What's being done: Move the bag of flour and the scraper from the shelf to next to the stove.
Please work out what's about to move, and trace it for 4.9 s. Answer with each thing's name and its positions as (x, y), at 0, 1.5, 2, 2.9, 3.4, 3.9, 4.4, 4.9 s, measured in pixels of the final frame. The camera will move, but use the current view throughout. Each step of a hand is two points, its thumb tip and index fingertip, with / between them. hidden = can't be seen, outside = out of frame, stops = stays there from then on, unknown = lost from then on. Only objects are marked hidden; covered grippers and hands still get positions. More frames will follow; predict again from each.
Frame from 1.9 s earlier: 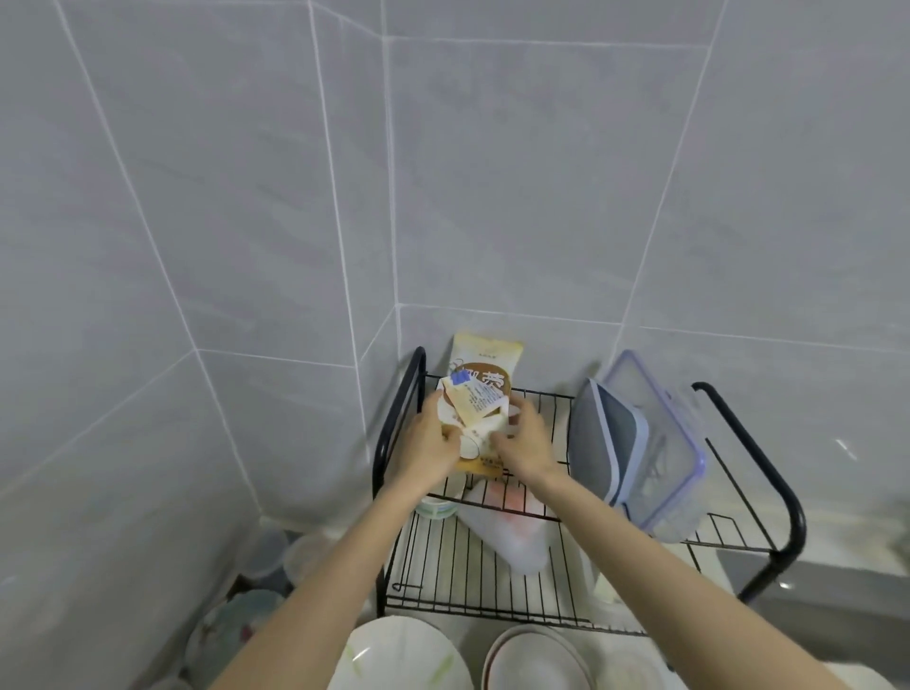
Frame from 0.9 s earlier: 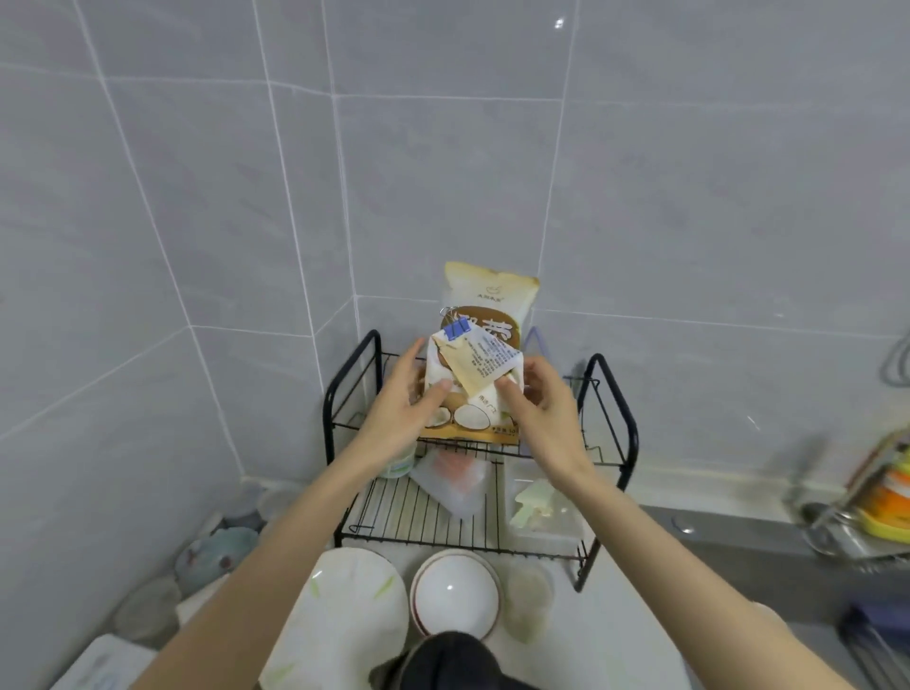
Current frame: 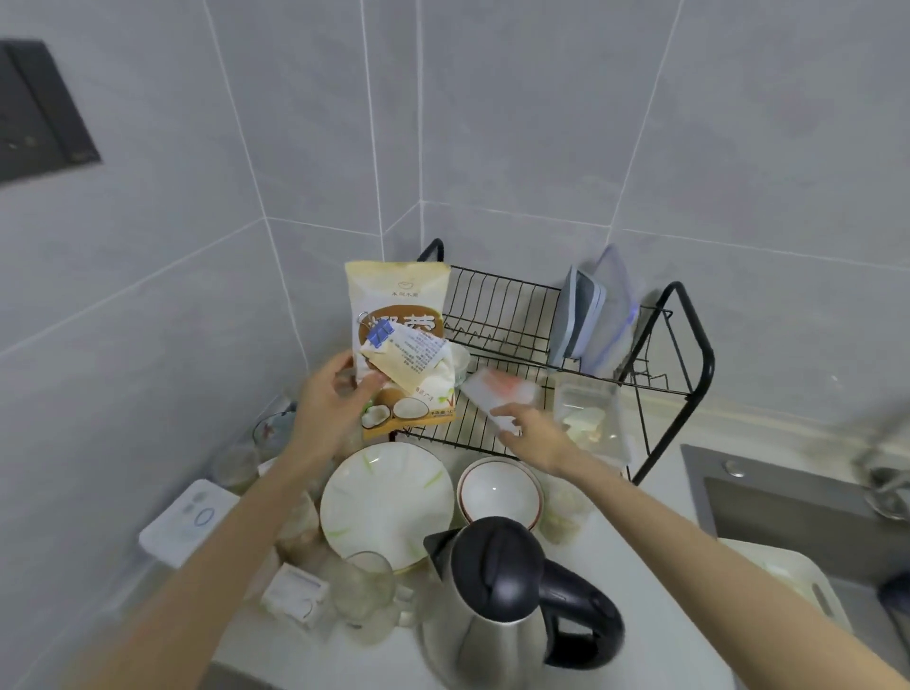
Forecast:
yellow and white flour packets: (402, 349) (409, 364) (452, 357) (466, 354) (552, 348) outside outside hidden
translucent plastic piping bags: (499, 394) (486, 411) (585, 487) (581, 489) (683, 551) outside hidden hidden
pale green scraper: (583, 424) (583, 424) (583, 424) (577, 404) (600, 437) outside outside hidden
left hand: (383, 372)/(378, 351) (383, 389)/(388, 367) (428, 378)/(433, 359) (440, 378)/(448, 361) (522, 372)/(531, 350) (889, 478)/(909, 456) outside unknown
right hand: (499, 427)/(492, 406) (492, 389)/(496, 381) (551, 429)/(583, 430) (575, 422)/(582, 430) (631, 454)/(644, 466) outside unknown

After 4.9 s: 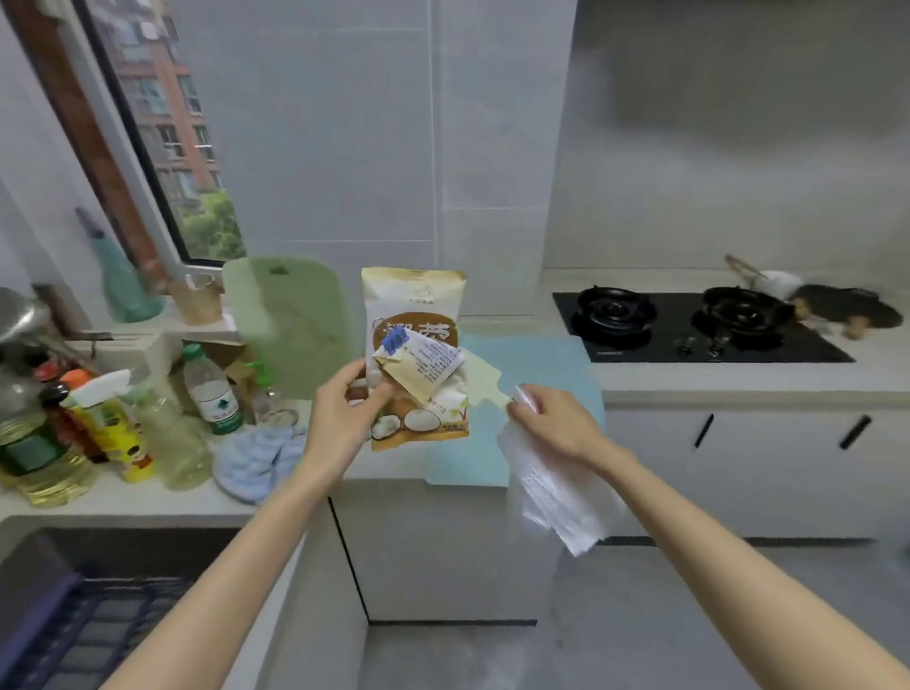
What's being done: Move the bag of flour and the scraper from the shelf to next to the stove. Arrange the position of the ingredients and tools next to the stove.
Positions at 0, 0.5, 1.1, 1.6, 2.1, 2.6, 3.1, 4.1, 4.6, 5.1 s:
yellow and white flour packets: (417, 357) (615, 297) (788, 280) (847, 274) (853, 275) (854, 287) (840, 303) stops
translucent plastic piping bags: (557, 485) (711, 421) (894, 370) outside outside outside outside stops
pale green scraper: (485, 381) (660, 334) (842, 297) (901, 288) (901, 298) (882, 322) stops
left hand: (392, 383)/(395, 368) (598, 303)/(602, 291) (781, 283)/(783, 273) (842, 272)/(843, 265) (849, 273)/(851, 268) (854, 282)/(848, 284) (839, 297)/(823, 296) (903, 252)/(894, 247) outside outside
right hand: (514, 403)/(538, 416) (687, 350)/(707, 361) (880, 314)/(905, 318) outside outside outside outside outside outside outside

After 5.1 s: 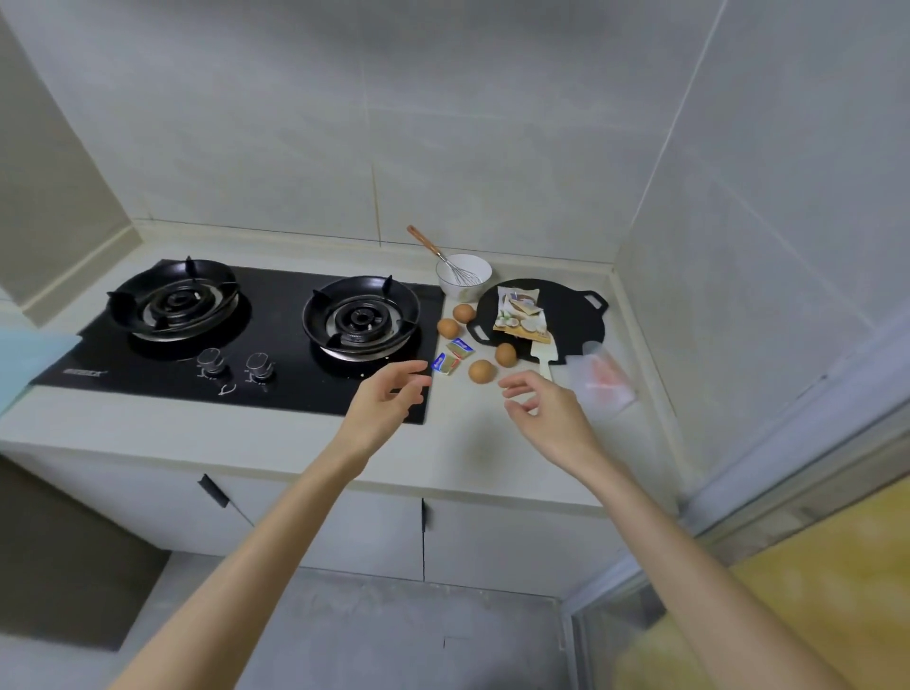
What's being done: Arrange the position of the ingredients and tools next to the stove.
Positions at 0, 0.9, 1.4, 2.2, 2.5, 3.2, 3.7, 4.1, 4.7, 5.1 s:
brown egg: (482, 371) (480, 372) (469, 385) (439, 409) stops
brown egg: (506, 354) (506, 354) (506, 354) (506, 354) (506, 354) (492, 369) (462, 403) stops
left hand: (424, 378)/(427, 362) (418, 355)/(424, 349) (413, 364)/(420, 356) (413, 387)/(418, 374) (434, 423)/(432, 389) (446, 414)/(441, 392) (437, 416)/(441, 392) (436, 414)/(439, 388) (430, 372)/(434, 356) (445, 366)/(444, 343)
right hand: (509, 401)/(500, 385) (475, 377)/(475, 355) (462, 391)/(460, 373) (441, 418)/(438, 391) (484, 382)/(479, 358) (487, 382)/(483, 360) (457, 417)/(452, 393) (454, 422)/(450, 396) (469, 384)/(465, 372) (473, 353)/(465, 337)

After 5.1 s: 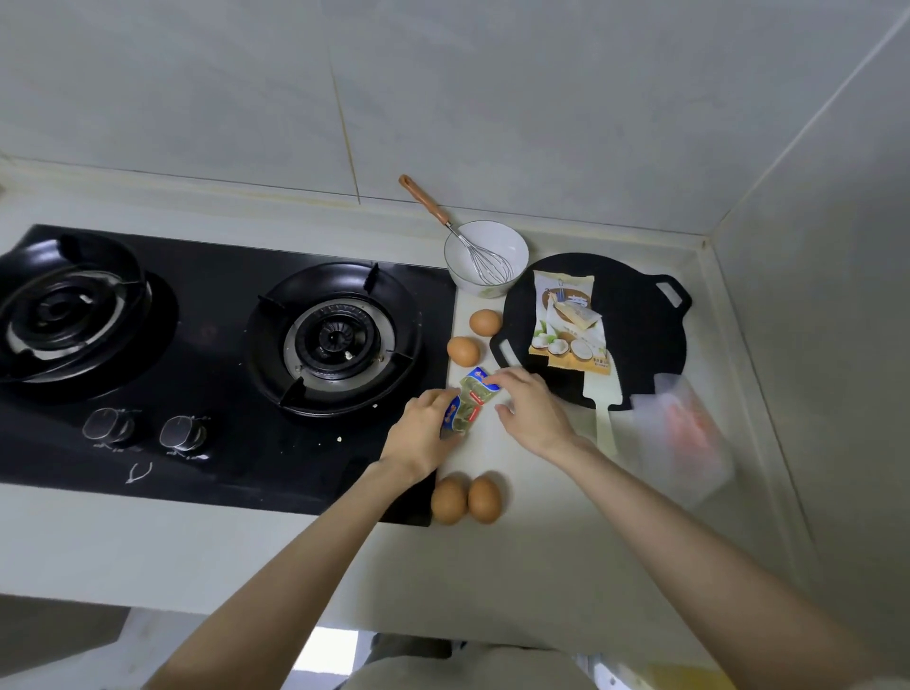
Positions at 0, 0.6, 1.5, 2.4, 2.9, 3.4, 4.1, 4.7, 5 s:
brown egg: (464, 350) (464, 350) (464, 350) (473, 351) (488, 381) (529, 470) (535, 500) stops
brown egg: (485, 323) (485, 323) (485, 323) (483, 323) (513, 343) (568, 450) (569, 493) stops
small butter pack: (479, 386) (480, 394) (486, 425) stops
left hand: (461, 431)/(457, 386) (468, 433)/(458, 396) (468, 432)/(456, 392) (459, 365)/(466, 332) (493, 391)/(490, 359) (535, 485)/(535, 445) (542, 513)/(553, 478) (562, 508)/(522, 479) (555, 517)/(538, 468)
right hand: (501, 404)/(489, 374) (493, 402)/(476, 374) (498, 407)/(498, 378) (485, 331)/(478, 305) (506, 357)/(508, 328) (562, 469)/(565, 440) (565, 513)/(571, 487) (579, 515)/(558, 484) (578, 517)/(568, 480)

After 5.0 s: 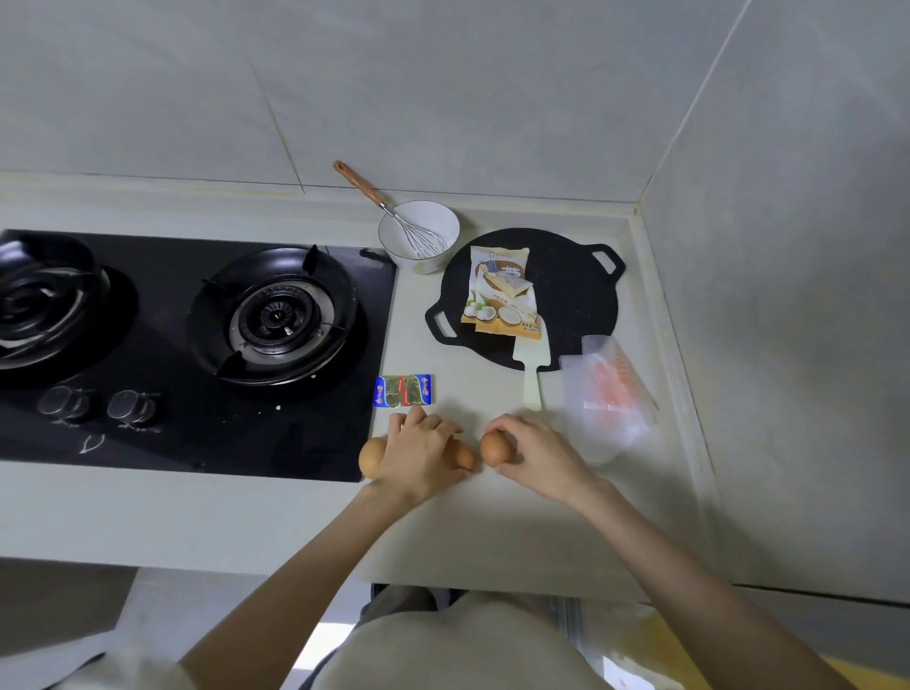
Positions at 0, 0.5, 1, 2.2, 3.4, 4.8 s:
yellow and white flour packets: (502, 292) (502, 292) (502, 292) (502, 292) (499, 287) (570, 415)
brown egg: (459, 455) (458, 455) (440, 462) (443, 453) stops
brown egg: (496, 448) (496, 448) (485, 458) (473, 458) stops
left hand: (473, 466)/(462, 424) (470, 477)/(461, 436) (452, 489)/(444, 441) (452, 473)/(444, 420) (490, 300)/(470, 274) (547, 428)/(552, 414)
right hand: (496, 466)/(488, 433) (492, 465)/(489, 432) (482, 474)/(479, 441) (474, 466)/(474, 430) (501, 331)/(515, 277) (567, 421)/(575, 392)

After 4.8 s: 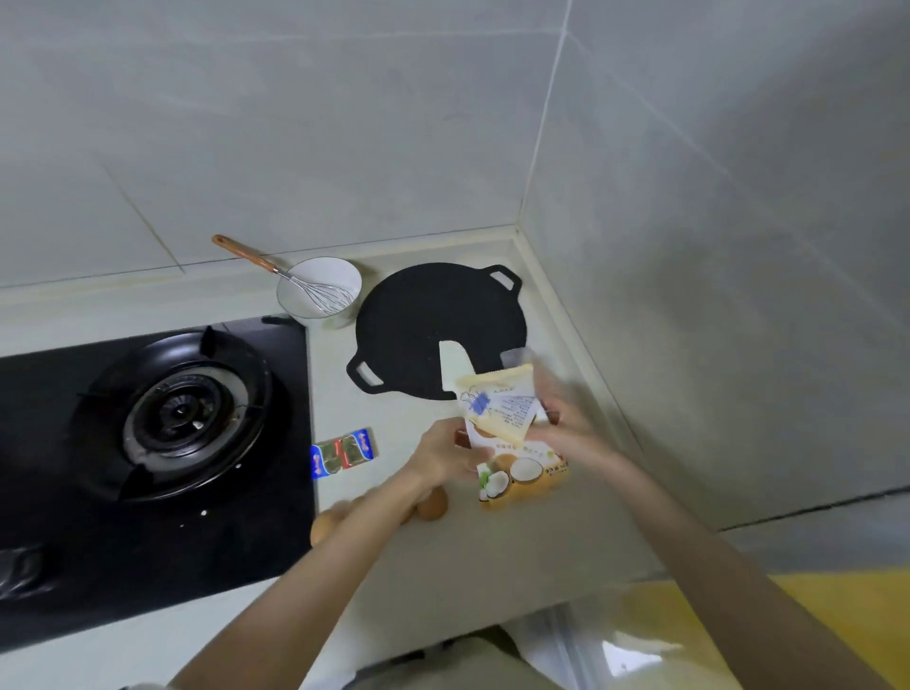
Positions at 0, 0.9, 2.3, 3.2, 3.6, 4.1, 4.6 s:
yellow and white flour packets: (509, 431) (555, 508) (554, 518) stops
pale green scraper: (455, 366) (455, 366) (441, 358) (371, 410) (419, 424) (401, 424) (408, 443)
left hand: (492, 451)/(493, 436) (483, 473)/(481, 456) (369, 381)/(351, 369) (332, 434)/(319, 407) (356, 464)/(348, 421) (358, 470)/(350, 428) (347, 476)/(350, 438)
right hand: (508, 440)/(508, 410) (561, 454)/(553, 421) (459, 398)/(453, 360) (419, 409)/(407, 411) (470, 429)/(456, 431) (420, 430)/(420, 403) (427, 463)/(411, 424)

